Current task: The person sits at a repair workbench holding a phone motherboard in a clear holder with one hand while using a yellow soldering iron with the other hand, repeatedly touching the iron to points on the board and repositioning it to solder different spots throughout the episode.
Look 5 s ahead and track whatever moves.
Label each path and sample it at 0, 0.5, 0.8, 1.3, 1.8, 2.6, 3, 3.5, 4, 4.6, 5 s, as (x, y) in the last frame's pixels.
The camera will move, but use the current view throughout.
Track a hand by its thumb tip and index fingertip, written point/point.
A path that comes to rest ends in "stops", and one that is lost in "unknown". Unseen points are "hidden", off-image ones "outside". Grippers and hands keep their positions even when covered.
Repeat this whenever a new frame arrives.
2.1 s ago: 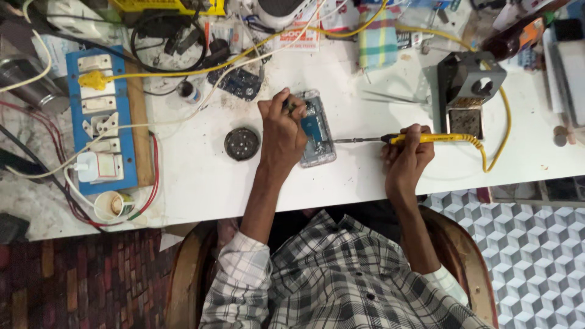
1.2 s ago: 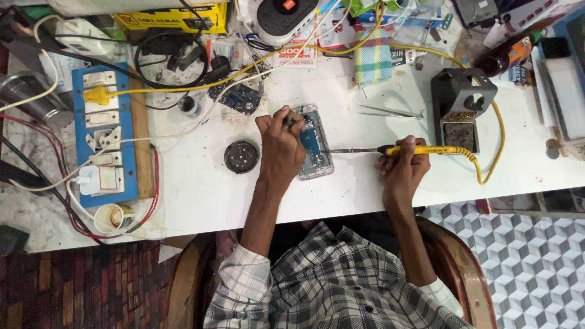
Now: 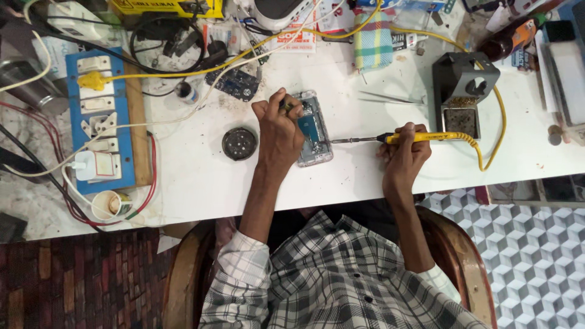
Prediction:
left hand: (295, 108)/(293, 98) (292, 109)/(284, 91) (294, 109)/(287, 90) (294, 110)/(297, 104) (297, 110)/(295, 100) (296, 107)/(295, 100) (294, 104)/(292, 95) (293, 109)/(289, 96) (290, 114)/(284, 94) (290, 112)/(279, 93) (297, 120)/(293, 95)

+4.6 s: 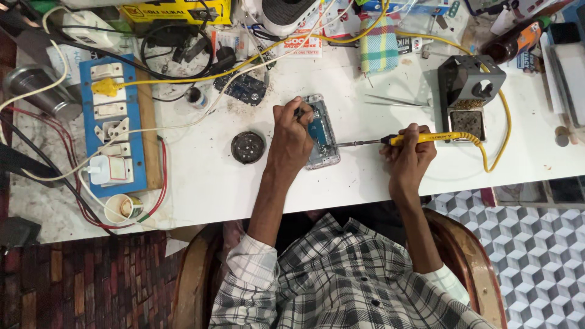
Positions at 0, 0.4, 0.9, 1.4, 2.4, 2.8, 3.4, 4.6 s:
yellow soldering iron: (403, 140) (410, 144) (412, 143) (405, 143) (412, 144) (417, 143) (420, 143) (430, 149)
small black and green screwdriver: (298, 112) (304, 114) (312, 116) (309, 116) (294, 109) (299, 94) stops
left hand: (305, 116)/(297, 99) (311, 124)/(308, 100) (312, 121)/(313, 101) (311, 125)/(315, 106) (306, 111)/(292, 92) (308, 96)/(295, 73) (304, 102)/(289, 79) (309, 102)/(297, 80)
right hand: (416, 124)/(403, 139) (424, 129)/(412, 143) (426, 128)/(413, 142) (417, 128)/(404, 141) (428, 129)/(414, 142) (435, 130)/(418, 141) (448, 134)/(423, 140) (452, 137)/(437, 147)

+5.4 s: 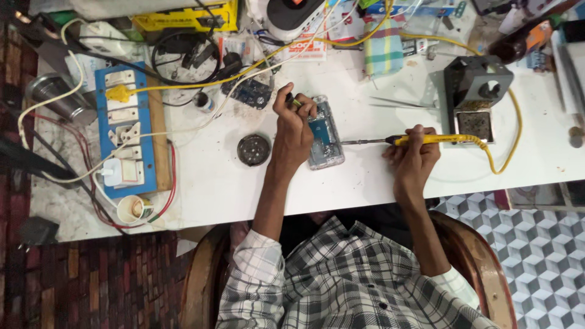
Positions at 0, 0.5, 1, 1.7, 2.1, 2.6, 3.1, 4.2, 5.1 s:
yellow soldering iron: (407, 140) (412, 140) (406, 140) (405, 144) (408, 146) (404, 139) (406, 138) (406, 127) (389, 100)
small black and green screwdriver: (295, 102) (297, 101) (296, 103) (295, 108) (296, 107) (296, 105) (295, 101) (284, 99) (279, 97)
left hand: (304, 107)/(293, 87) (303, 106)/(294, 84) (303, 109)/(291, 86) (299, 115)/(291, 92) (300, 115)/(292, 93) (301, 110)/(293, 90) (301, 106)/(292, 85) (292, 104)/(279, 82) (287, 102)/(272, 80)
right hand: (422, 126)/(408, 137) (428, 126)/(416, 138) (420, 124)/(409, 138) (420, 130)/(409, 143) (424, 131)/(412, 144) (418, 125)/(407, 139) (421, 122)/(411, 137) (431, 122)/(404, 121) (400, 84)/(384, 97)

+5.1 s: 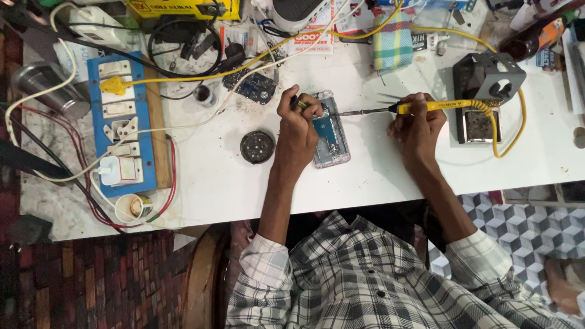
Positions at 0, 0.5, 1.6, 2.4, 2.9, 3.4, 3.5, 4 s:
yellow soldering iron: (409, 108) (406, 104) (408, 104) (410, 110) (413, 117) (419, 126) stops
left hand: (307, 108)/(295, 87) (303, 110)/(293, 81) (306, 104)/(293, 82) (305, 111)/(296, 88) (309, 113)/(299, 94) (310, 113)/(299, 94) (309, 114)/(299, 94) (307, 123)/(300, 101)
right hand: (422, 93)/(404, 104) (417, 89)/(401, 103) (422, 89)/(404, 101) (421, 95)/(404, 111) (423, 102)/(409, 117) (428, 111)/(414, 125) stops

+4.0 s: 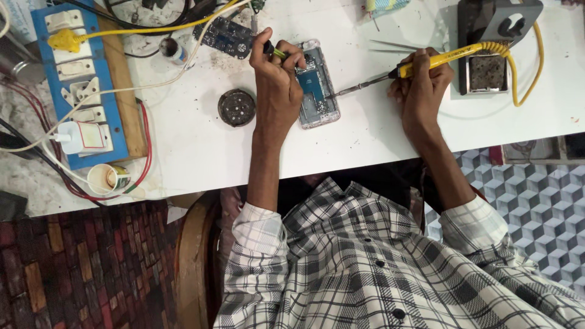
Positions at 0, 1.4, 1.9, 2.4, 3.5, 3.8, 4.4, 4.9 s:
yellow soldering iron: (411, 69) (417, 45) (411, 44) (406, 45) (409, 53) (410, 57) (410, 65) (426, 89)
small black and green screwdriver: (276, 52) (269, 28) (273, 29) (271, 27) (275, 38) (275, 39) (279, 44) (276, 45)
left hand: (284, 66)/(270, 34) (281, 37)/(263, 1) (284, 37)/(266, 1) (282, 40)/(264, 1) (284, 50)/(267, 12) (286, 54)/(271, 16) (287, 60)/(272, 23) (284, 59)/(270, 24)
right hand: (423, 46)/(406, 66) (437, 26)/(410, 44) (428, 25)/(402, 42) (421, 25)/(399, 45) (423, 33)/(403, 52) (424, 36)/(404, 57) (424, 43)/(405, 63) (446, 70)/(423, 85)

